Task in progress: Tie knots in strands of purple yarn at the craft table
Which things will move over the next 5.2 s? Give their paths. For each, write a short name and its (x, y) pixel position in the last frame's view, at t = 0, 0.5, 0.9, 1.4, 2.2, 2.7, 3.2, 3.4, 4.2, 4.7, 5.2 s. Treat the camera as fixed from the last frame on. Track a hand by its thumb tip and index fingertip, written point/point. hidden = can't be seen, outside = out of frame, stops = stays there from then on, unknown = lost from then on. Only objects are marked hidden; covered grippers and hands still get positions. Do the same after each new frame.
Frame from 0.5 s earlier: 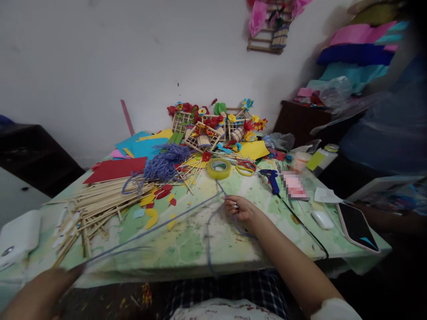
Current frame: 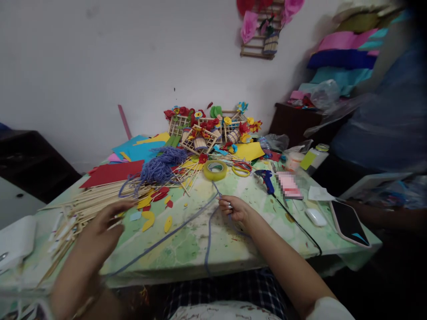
braided purple yarn strands: (219, 197) (219, 198) (217, 200) (216, 201) (214, 201) (214, 199) (216, 199) (216, 199) (217, 199) (217, 204) (215, 205)
right hand: (219, 199)/(227, 202) (219, 199)/(222, 201) (220, 208)/(224, 203) (234, 210)/(240, 213) (222, 201)/(218, 194) (223, 197)/(222, 197) (214, 203)/(220, 203) (216, 201)/(221, 201) (219, 206)/(223, 202) (257, 213)/(264, 217) (321, 246)/(332, 253)

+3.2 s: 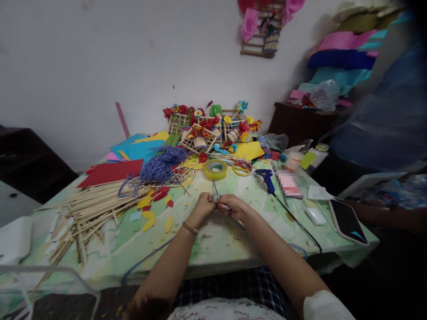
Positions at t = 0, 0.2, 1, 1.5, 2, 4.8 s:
short loop of purple yarn: (128, 187) (128, 187) (128, 187) (128, 187) (128, 187) (122, 121)
right hand: (215, 202)/(220, 203) (217, 201)/(222, 201) (220, 206)/(223, 202) (258, 212)/(265, 217) (320, 244)/(331, 251) (117, 79)/(119, 82)

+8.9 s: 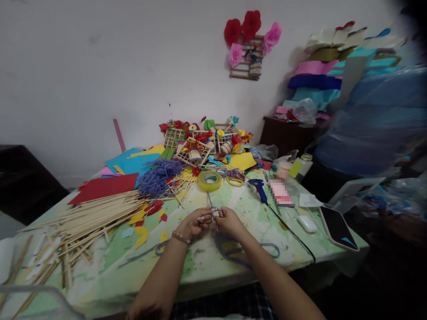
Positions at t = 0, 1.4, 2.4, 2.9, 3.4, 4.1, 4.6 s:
braided purple yarn strands: (213, 213) (212, 217) (217, 212) (214, 217) (214, 218) (209, 220) (206, 223)
left hand: (214, 212)/(214, 214) (214, 223)/(210, 226) unknown
right hand: (216, 219)/(221, 218) (215, 212)/(215, 207) (221, 217)/(227, 220) (215, 222)/(221, 224) (219, 230)/(225, 229) (241, 229)/(247, 234) (253, 230)/(255, 222)

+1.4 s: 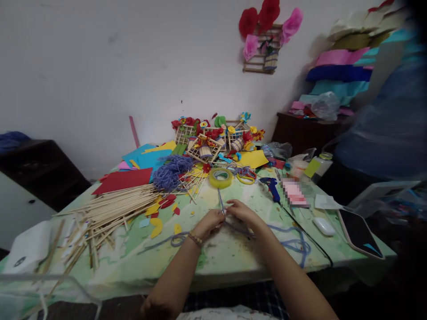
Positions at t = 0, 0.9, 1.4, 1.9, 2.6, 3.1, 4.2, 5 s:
right hand: (227, 209)/(227, 205) (233, 215)/(240, 218) (229, 219)/(234, 221) (231, 227)/(238, 226) (254, 227)/(260, 233) (267, 229)/(268, 221) (223, 224)/(228, 224) (224, 227)/(230, 221)

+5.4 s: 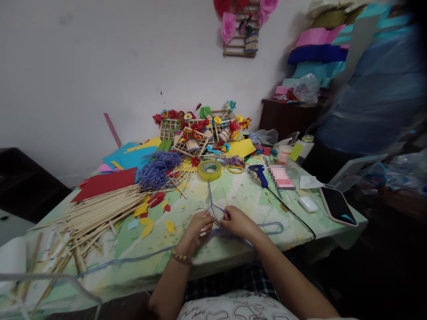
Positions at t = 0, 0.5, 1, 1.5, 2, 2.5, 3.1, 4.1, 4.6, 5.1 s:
braided purple yarn strands: (213, 211) (211, 214) (212, 217) (215, 216) (213, 217) (209, 215) (200, 217) (209, 216) (220, 206) (219, 207)
left hand: (217, 220)/(209, 220) (212, 225)/(209, 223) (213, 228)/(208, 224) (201, 213)/(199, 223) (211, 225)/(209, 225) (199, 229)/(196, 226) (195, 229)/(192, 228) (210, 236)/(203, 232) (150, 240)/(151, 246) (153, 216)/(150, 215)
right hand: (221, 220)/(227, 218) (225, 217)/(223, 212) (215, 222)/(224, 223) (216, 232)/(224, 225) (216, 232)/(223, 225) (260, 211)/(260, 217) (326, 254)/(322, 248) (217, 222)/(215, 220) (226, 212)/(236, 216) (225, 213)/(234, 217)

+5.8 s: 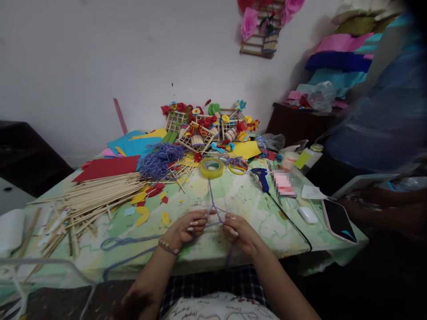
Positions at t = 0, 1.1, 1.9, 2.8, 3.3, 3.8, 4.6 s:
braided purple yarn strands: (215, 211) (207, 218) (200, 218) (211, 217) (216, 217) (217, 220) (208, 223)
left hand: (208, 216)/(214, 214) (214, 227)/(209, 225) (194, 230)/(188, 234) (113, 229)/(110, 219) (210, 221)/(211, 218) (220, 233)/(214, 233) (208, 237)/(205, 234)
right hand: (222, 220)/(231, 222) (219, 221)/(214, 208) (212, 227)/(219, 234) (215, 233)/(215, 234) (223, 234)/(231, 231) (224, 237)/(234, 232) (217, 225)/(216, 208)

